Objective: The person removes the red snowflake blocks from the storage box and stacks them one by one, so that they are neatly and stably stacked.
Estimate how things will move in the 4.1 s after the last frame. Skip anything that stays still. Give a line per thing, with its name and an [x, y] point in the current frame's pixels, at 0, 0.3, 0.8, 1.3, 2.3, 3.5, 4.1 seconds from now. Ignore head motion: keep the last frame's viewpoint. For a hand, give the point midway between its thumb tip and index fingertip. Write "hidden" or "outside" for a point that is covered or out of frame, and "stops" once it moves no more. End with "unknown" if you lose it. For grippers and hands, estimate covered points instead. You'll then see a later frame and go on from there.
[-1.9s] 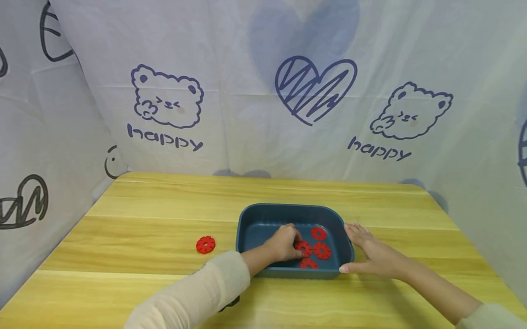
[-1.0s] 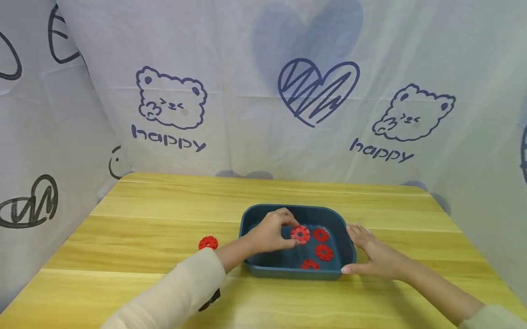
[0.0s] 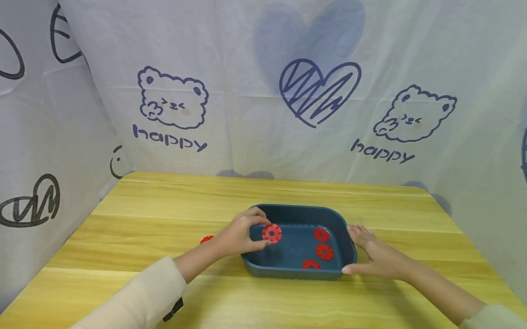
red snowflake block: [272, 234] [260, 234] [232, 236] [216, 240] [208, 243] stops
left hand: [269, 231] [259, 231] [232, 234] [216, 239] [208, 240] [204, 243] [205, 245]

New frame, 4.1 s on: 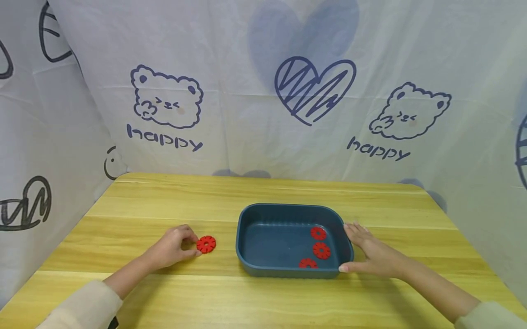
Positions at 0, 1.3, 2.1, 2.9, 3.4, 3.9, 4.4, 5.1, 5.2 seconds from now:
red snowflake block: [308, 265] [308, 265] [308, 265] [308, 265] [308, 265] [310, 263] [308, 261] [301, 251] [300, 250]
left hand: [201, 245] [239, 216] [273, 218] [303, 242] [300, 256] [300, 257] [299, 253] [295, 244] [293, 243]

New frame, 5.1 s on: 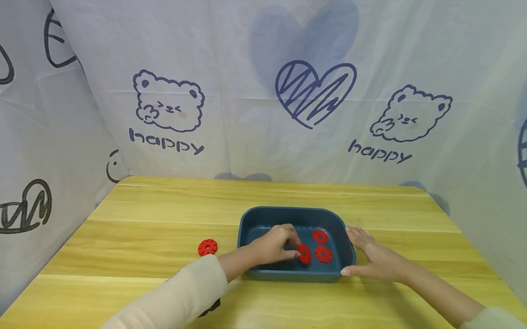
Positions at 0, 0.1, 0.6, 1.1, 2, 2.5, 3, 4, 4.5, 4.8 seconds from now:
red snowflake block: [303, 254] [302, 253] [294, 240] [284, 236] [254, 232] [230, 236] [211, 242] [207, 246] stops
left hand: [297, 247] [295, 246] [286, 236] [276, 233] [246, 231] [223, 235] [207, 239] [202, 245] stops

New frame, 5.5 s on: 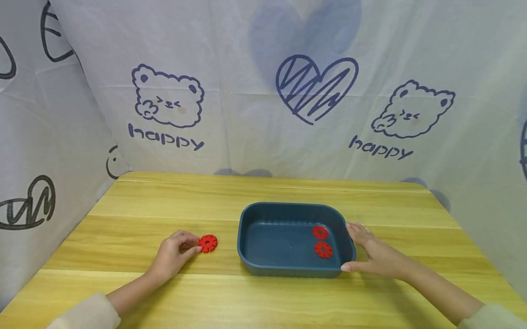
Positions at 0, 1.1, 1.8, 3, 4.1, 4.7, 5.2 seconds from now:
left hand: [202, 241] [224, 210] [262, 211] [317, 231] [317, 246] [316, 245] [310, 242]

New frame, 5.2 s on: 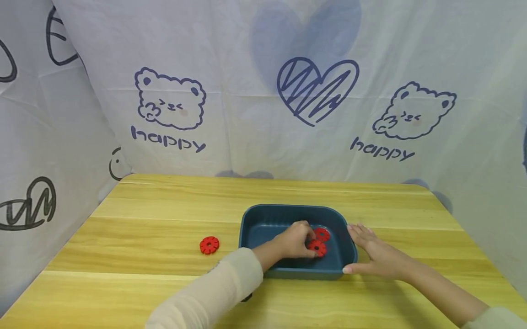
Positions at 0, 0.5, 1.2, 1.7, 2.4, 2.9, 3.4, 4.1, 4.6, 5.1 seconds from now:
red snowflake block: [317, 249] [312, 253] [312, 253] [311, 248] [299, 236] [282, 231] [267, 231] [244, 227] [228, 229] [214, 236]
left hand: [311, 244] [306, 248] [306, 248] [306, 244] [293, 232] [278, 230] [264, 229] [242, 226] [226, 228] [214, 235]

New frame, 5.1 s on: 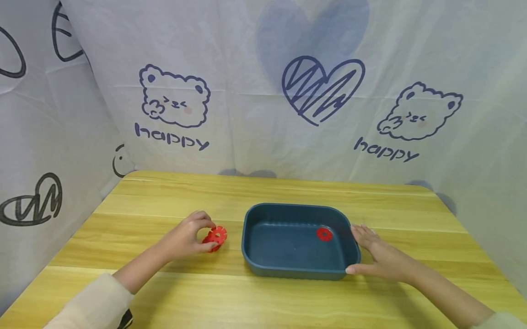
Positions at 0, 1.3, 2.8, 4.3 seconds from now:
left hand: [217, 233] [211, 236] [263, 204] [325, 217]

